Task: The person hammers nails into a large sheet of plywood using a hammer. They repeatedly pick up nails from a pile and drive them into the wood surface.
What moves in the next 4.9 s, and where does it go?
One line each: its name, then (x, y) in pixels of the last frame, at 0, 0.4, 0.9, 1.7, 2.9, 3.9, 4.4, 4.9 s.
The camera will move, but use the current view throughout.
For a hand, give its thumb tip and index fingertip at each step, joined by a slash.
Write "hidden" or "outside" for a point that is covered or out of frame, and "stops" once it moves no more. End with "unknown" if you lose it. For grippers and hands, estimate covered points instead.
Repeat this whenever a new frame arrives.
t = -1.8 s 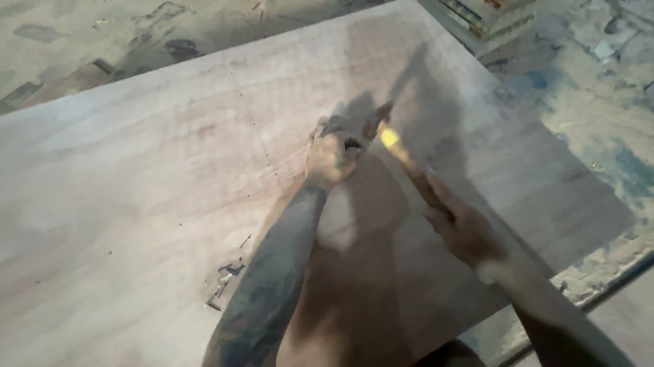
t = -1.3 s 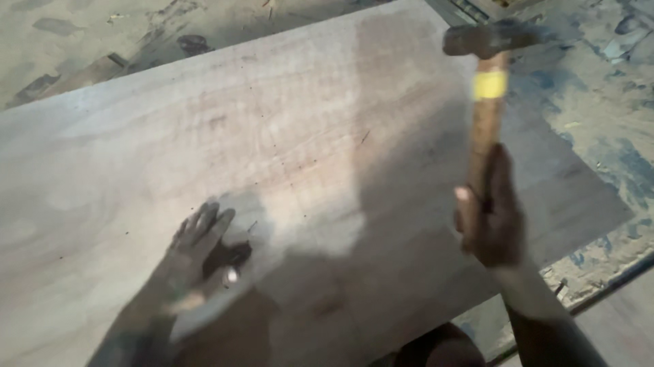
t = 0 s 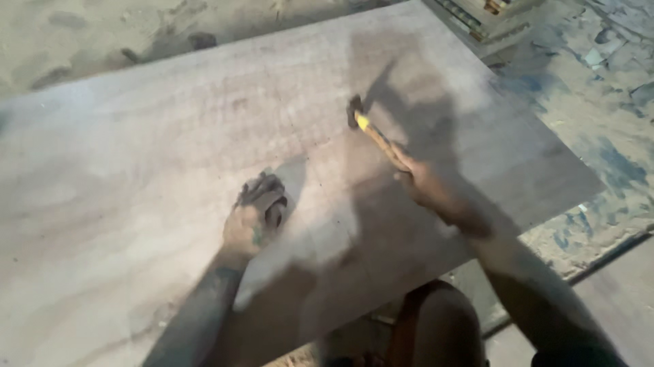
wooden-handled hammer with yellow band: (380, 142) (378, 146) (454, 171) (459, 180) (372, 151) (399, 134) (387, 158) (361, 151)
left hand: (276, 207)/(281, 192) (274, 209)/(278, 203) (250, 241)/(255, 229) (309, 166)/(319, 156) (284, 94)/(288, 90) (282, 92)/(286, 90) (282, 95)/(288, 88) (280, 91)/(283, 84)
right hand: (397, 172)/(394, 141) (399, 172)/(400, 139) (451, 204)/(460, 173) (454, 220)/(468, 181) (396, 187)/(397, 157) (397, 178)/(401, 143) (400, 191)/(404, 157) (392, 185)/(396, 153)

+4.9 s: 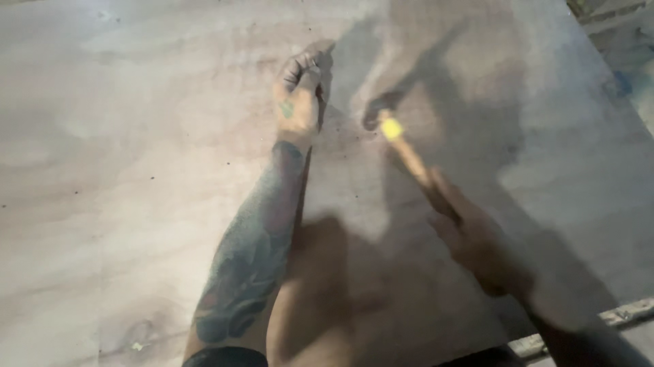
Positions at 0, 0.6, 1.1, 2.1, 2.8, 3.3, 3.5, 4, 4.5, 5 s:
wooden-handled hammer with yellow band: (414, 165) (491, 182) (414, 167) (410, 181) (457, 179) (446, 176) (469, 163) (442, 200) (491, 199) (517, 202)
left hand: (315, 65)/(321, 57) (276, 97)/(279, 90) (253, 108)/(256, 103) (330, 144)/(339, 137) (325, 151)/(333, 140) (299, 313)/(301, 250) (304, 306)/(310, 243) (283, 281)/(297, 239) (256, 270)/(266, 257) (249, 170)/(253, 168)
right hand: (450, 223)/(465, 177) (482, 229)/(493, 183) (442, 231)/(459, 177) (428, 242)/(436, 193) (437, 247)/(449, 191) (451, 250)/(476, 209) (453, 255)/(479, 217) (445, 248)/(458, 195) (478, 264)/(499, 205) (470, 271)/(515, 216)

